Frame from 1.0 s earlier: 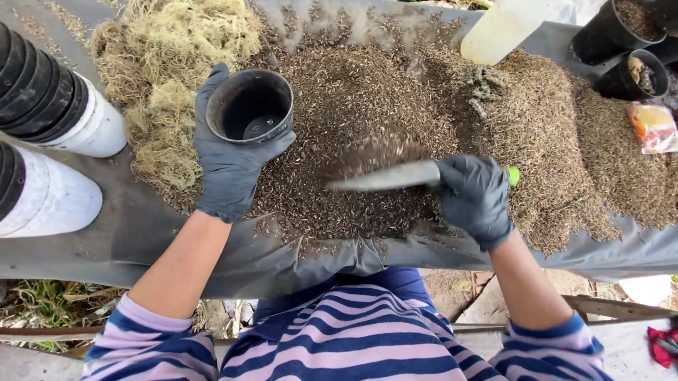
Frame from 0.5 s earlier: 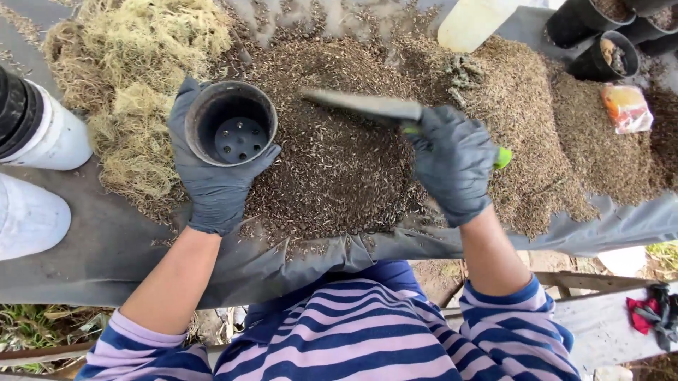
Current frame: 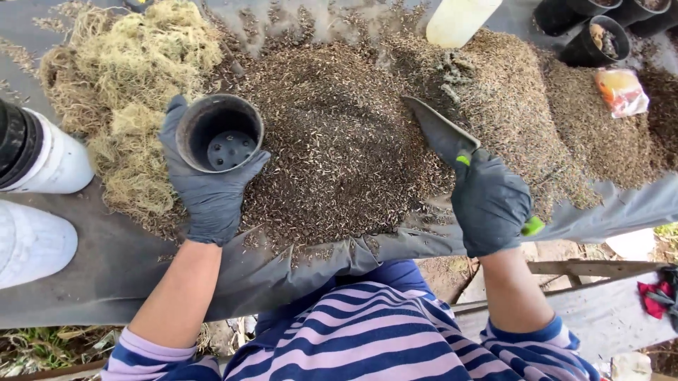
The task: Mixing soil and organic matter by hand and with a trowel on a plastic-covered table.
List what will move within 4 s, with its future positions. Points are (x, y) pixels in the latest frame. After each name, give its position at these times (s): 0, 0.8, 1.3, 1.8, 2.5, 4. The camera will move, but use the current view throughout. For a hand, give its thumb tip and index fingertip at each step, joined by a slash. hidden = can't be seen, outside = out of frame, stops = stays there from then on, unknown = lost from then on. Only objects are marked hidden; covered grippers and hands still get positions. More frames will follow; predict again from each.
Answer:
small black plastic pot: (219, 134) (230, 146) (231, 143) (225, 140) (235, 141) (267, 147)
garden trowel with green handle: (456, 146) (340, 36) (367, 50) (374, 126) (416, 114) (427, 131)
left hand: (264, 147)/(193, 109) (272, 161)/(200, 119) (274, 158)/(202, 113) (271, 161)/(186, 114) (280, 165)/(198, 115) (304, 169)/(244, 113)
right hand: (462, 157)/(478, 167) (364, 27)/(353, 29) (394, 52)/(390, 49) (408, 133)/(400, 109) (433, 111)/(445, 113) (453, 136)/(449, 123)

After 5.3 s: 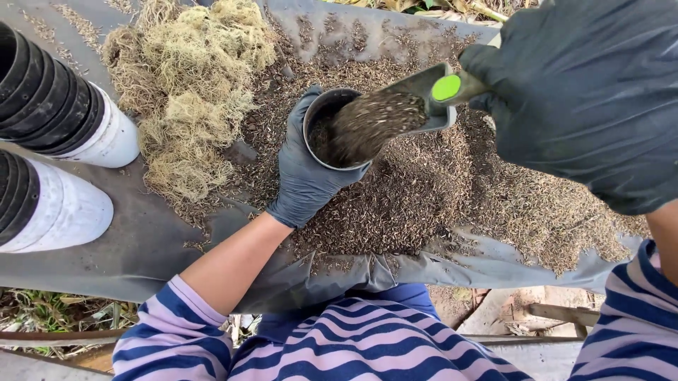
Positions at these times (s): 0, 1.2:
garden trowel with green handle: (429, 95) (403, 94)
right hand: (501, 87)/(502, 83) (477, 111)/(439, 79)

